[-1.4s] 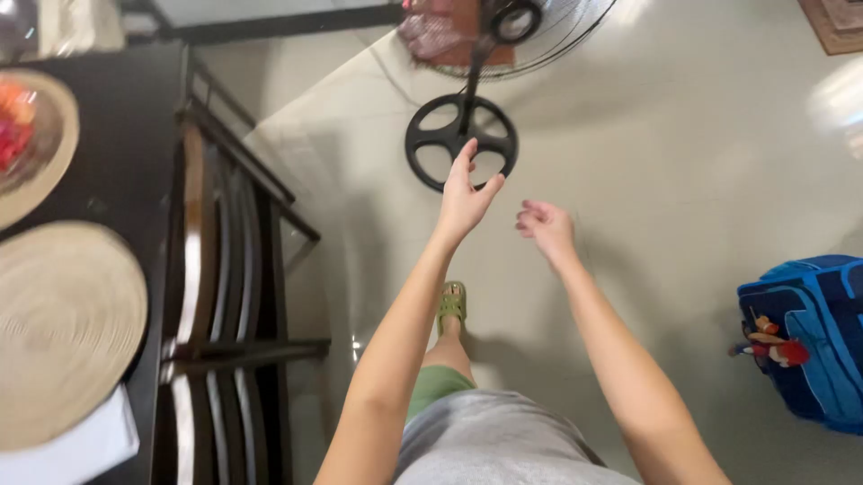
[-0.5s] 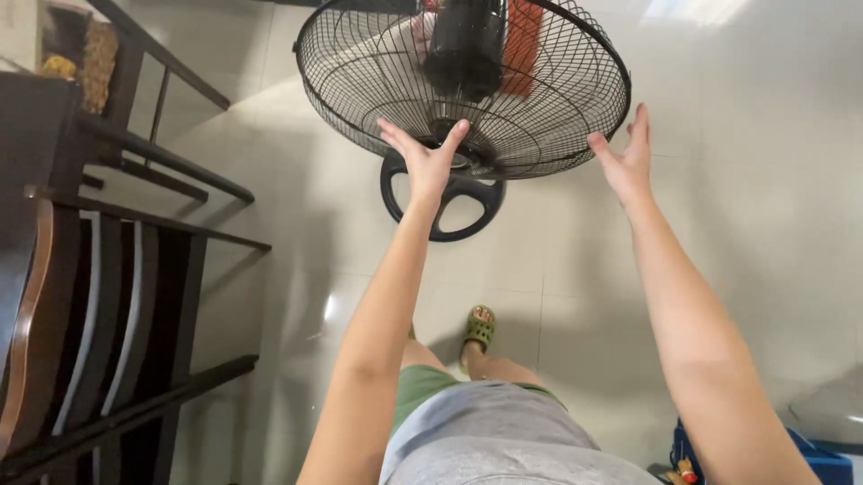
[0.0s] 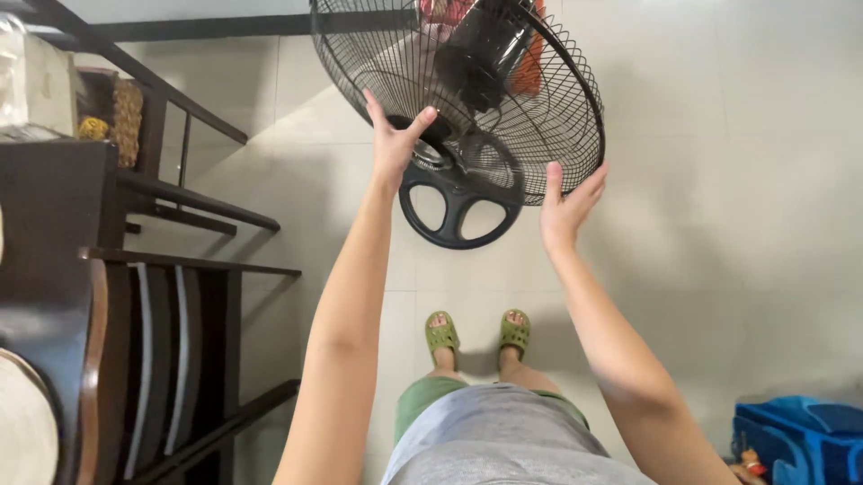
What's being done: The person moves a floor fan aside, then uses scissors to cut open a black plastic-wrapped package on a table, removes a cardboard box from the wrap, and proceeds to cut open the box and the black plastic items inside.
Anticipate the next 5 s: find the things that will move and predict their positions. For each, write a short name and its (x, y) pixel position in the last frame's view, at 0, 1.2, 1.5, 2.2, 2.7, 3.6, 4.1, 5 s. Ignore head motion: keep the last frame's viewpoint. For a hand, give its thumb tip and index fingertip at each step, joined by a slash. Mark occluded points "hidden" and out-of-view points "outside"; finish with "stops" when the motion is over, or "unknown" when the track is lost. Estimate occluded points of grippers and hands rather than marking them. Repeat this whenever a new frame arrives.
black pedestal fan: (465, 108) outside stops
black plastic package wrap: hidden hidden outside outside (173, 484) outside outside outside
left hand: (430, 111)/(362, 92) (357, 226)/(324, 212) (319, 272)/(295, 257) (218, 417)/(192, 412) (179, 478)/outside (139, 481)/outside (159, 446)/outside outside
right hand: (552, 166)/(607, 162) (415, 233)/(421, 226) (362, 284)/(363, 273) (273, 355)/(268, 347) (216, 394)/(217, 363) (204, 466)/(224, 428) (197, 470)/(213, 452) outside

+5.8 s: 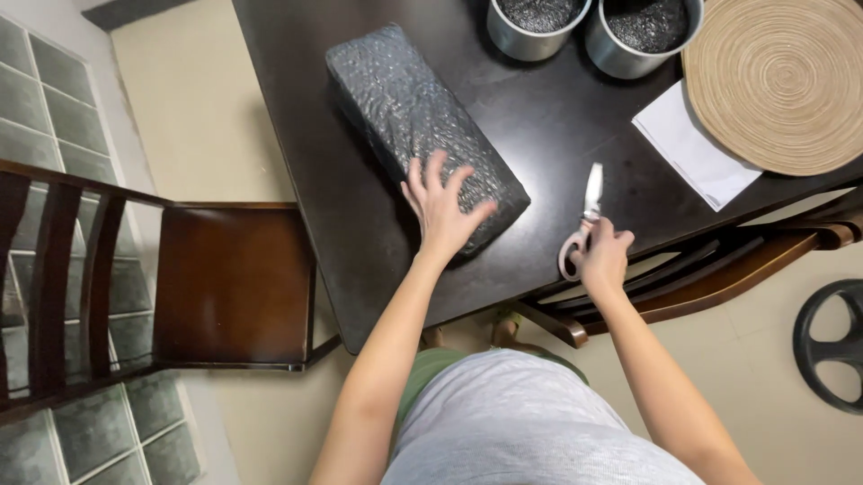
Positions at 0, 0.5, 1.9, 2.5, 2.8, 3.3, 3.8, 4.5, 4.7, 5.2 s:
pink-handled scissors: (587, 226) (587, 198) (482, 141) (421, 78) (486, 96) (493, 170) (499, 172) (473, 148) (495, 152) (495, 167)
black plastic package wrap: (425, 139) (434, 135) (423, 124) (443, 141) (439, 131) (427, 139) (439, 143) (456, 143) (443, 137) (436, 106)
brown cardboard box: hidden hidden hidden hidden hidden hidden (439, 131) (441, 154) (425, 145) (437, 129)
left hand: (494, 208)/(471, 174) (493, 210)/(486, 207) (484, 206)/(482, 204) (497, 197)/(472, 184) (478, 178)/(467, 180) (434, 167)/(411, 161) (426, 167)/(425, 159) (407, 141)/(403, 140) (380, 129)/(384, 119) (413, 133)/(427, 115)
right hand: (577, 252)/(599, 219) (578, 217)/(575, 194) (471, 135)/(470, 159) (421, 76)/(426, 100) (480, 124)/(493, 114) (472, 187)/(478, 178) (496, 174)/(489, 188) (472, 158)/(474, 170) (490, 162)/(478, 176) (502, 173)/(472, 202)

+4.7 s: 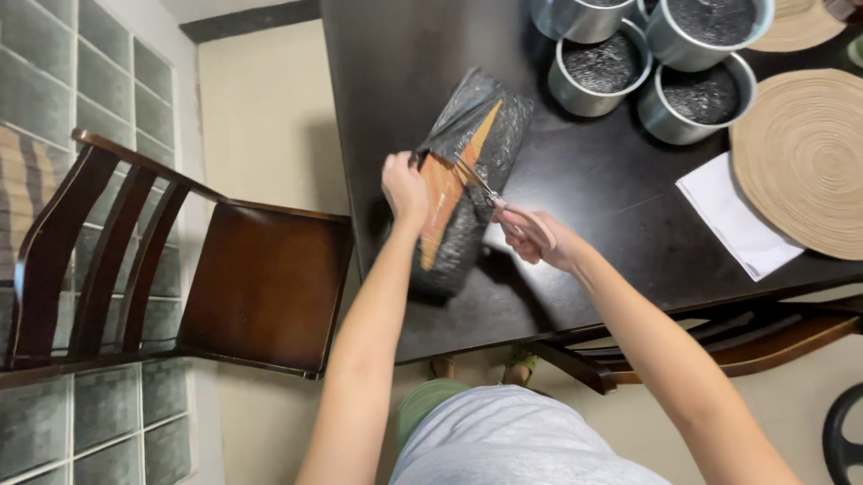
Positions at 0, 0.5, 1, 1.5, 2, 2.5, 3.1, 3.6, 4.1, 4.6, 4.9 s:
pink-handled scissors: (503, 207) (493, 223) (476, 210) (488, 200) (511, 233) (505, 234) (511, 248) (519, 209) (514, 169) (508, 223) (515, 216)
black plastic package wrap: (465, 182) (462, 154) (459, 164) (465, 155) (453, 154) (474, 197) (476, 194) (494, 206) (487, 208) (485, 207) (492, 190)
brown cardboard box: (448, 186) (459, 175) (453, 184) (459, 179) (469, 157) (476, 203) (486, 201) (497, 193) (483, 193) (474, 193) (481, 177)
left hand: (409, 165)/(414, 156) (438, 175)/(452, 161) (441, 178)/(442, 172) (456, 197)/(447, 123) (467, 150)/(424, 119) (475, 227)/(477, 223) (479, 166)/(484, 164) (493, 172)/(492, 169) (459, 166)/(462, 163) (463, 160)/(456, 162) (474, 122)/(467, 126)
right hand: (504, 213)/(491, 224) (511, 225)/(480, 247) (477, 213)/(461, 224) (502, 201)/(476, 216) (524, 223)/(494, 244) (515, 226)/(491, 249) (529, 239)/(492, 264) (525, 199)/(499, 227) (515, 162)/(498, 185) (508, 229)/(494, 243) (494, 225)/(500, 218)

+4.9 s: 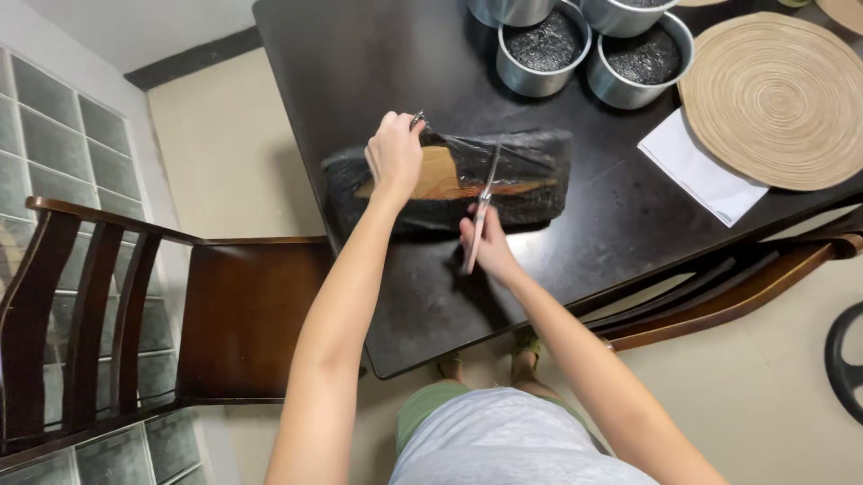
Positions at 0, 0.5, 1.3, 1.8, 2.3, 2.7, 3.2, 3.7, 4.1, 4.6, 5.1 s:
pink-handled scissors: (481, 206) (477, 236) (461, 229) (459, 200) (482, 248) (492, 203) (490, 175) (488, 172) (453, 221) (446, 226) (453, 240)
black plastic package wrap: (452, 186) (447, 179) (452, 176) (454, 174) (461, 173) (468, 173) (475, 174) (473, 194) (480, 181) (473, 179) (445, 190)
brown cardboard box: (438, 175) (437, 195) (437, 194) (439, 183) (431, 177) (433, 182) (434, 170) (435, 192) (443, 185) (433, 184) (414, 217)
left hand: (420, 121)/(414, 126) (425, 189)/(421, 170) (416, 181)/(421, 167) (417, 180)/(419, 166) (401, 136)/(381, 130) (379, 210)/(349, 185) (350, 163)/(347, 151) (363, 232)/(373, 226) (374, 246)/(366, 234) (412, 276)/(388, 252) (437, 288)/(433, 288)
right hand: (462, 220)/(467, 211) (477, 244)/(469, 249) (462, 222)/(448, 259) (455, 190)/(448, 225) (476, 271)/(489, 253) (487, 228)/(492, 213) (480, 204)/(499, 174) (479, 205)/(498, 163) (454, 251)/(464, 221) (451, 257)/(455, 231) (473, 264)/(468, 238)

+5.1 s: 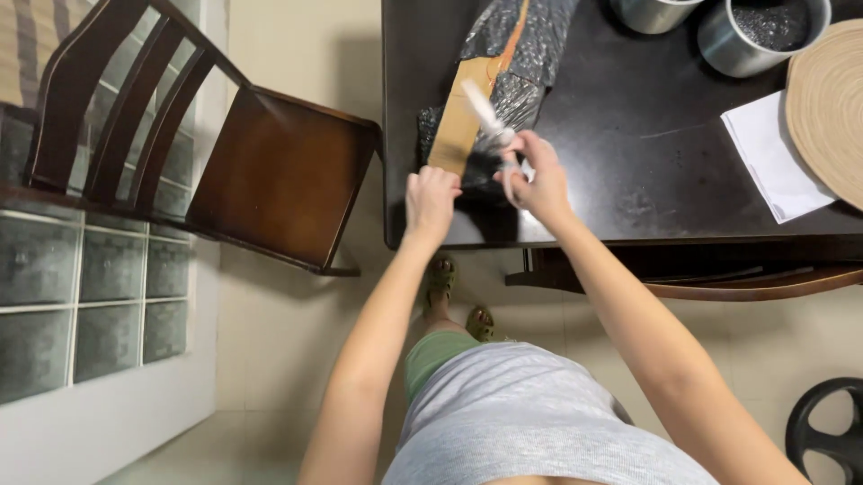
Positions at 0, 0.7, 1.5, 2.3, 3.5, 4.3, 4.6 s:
pink-handled scissors: (499, 137) (512, 269) (463, 284) (486, 232) (519, 165) (529, 128) (535, 152)
black plastic package wrap: (510, 88) (495, 121) (488, 141) (490, 125) (517, 101) (503, 78) (485, 49)
brown cardboard box: (469, 105) (464, 117) (447, 129) (446, 118) (474, 102) stops
left hand: (460, 189)/(457, 187) (462, 212)/(456, 202) (442, 219)/(437, 207) (436, 206)/(430, 198) (455, 201)/(449, 194) (485, 178)/(493, 154) (510, 208)/(510, 195)
right hand: (507, 171)/(514, 138) (515, 277)/(507, 286) (454, 304)/(459, 286) (493, 247)/(483, 237) (509, 186)/(532, 167) (513, 152)/(538, 137) (531, 156)/(533, 160)

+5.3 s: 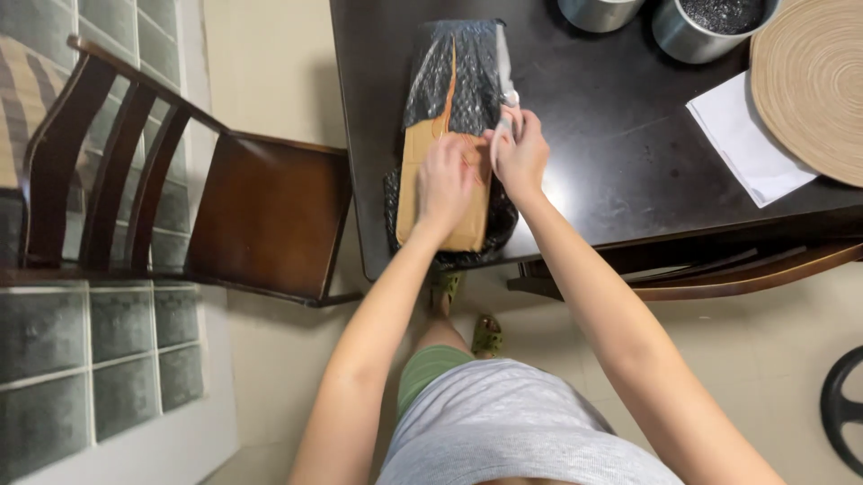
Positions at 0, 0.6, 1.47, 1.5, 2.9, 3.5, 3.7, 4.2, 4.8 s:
pink-handled scissors: (508, 102) (481, 80) (477, 111) (479, 112) (573, 183) stops
black plastic package wrap: (456, 94) (449, 148) (469, 187) (470, 188) (506, 143) (535, 224) (417, 258) (419, 270) (472, 252)
brown cardboard box: (448, 164) (434, 196) (441, 212) (442, 214) (480, 208) (480, 208) (474, 204) (474, 211) (490, 178)
left hand: (473, 170)/(464, 143) (452, 101)/(432, 64) (426, 110)/(434, 109) (425, 112)/(433, 111) (524, 76)/(523, 77) (503, 72)/(502, 68) (439, 78)/(440, 82) (420, 121)/(422, 126) (451, 72)/(429, 64)
right hand: (497, 122)/(516, 112) (464, 90)/(489, 72) (472, 108)/(483, 91) (475, 110)/(485, 92) (523, 109)/(528, 116) (528, 128)/(538, 132) (527, 123)/(540, 115) (426, 199)/(478, 137) (483, 171)/(505, 133)

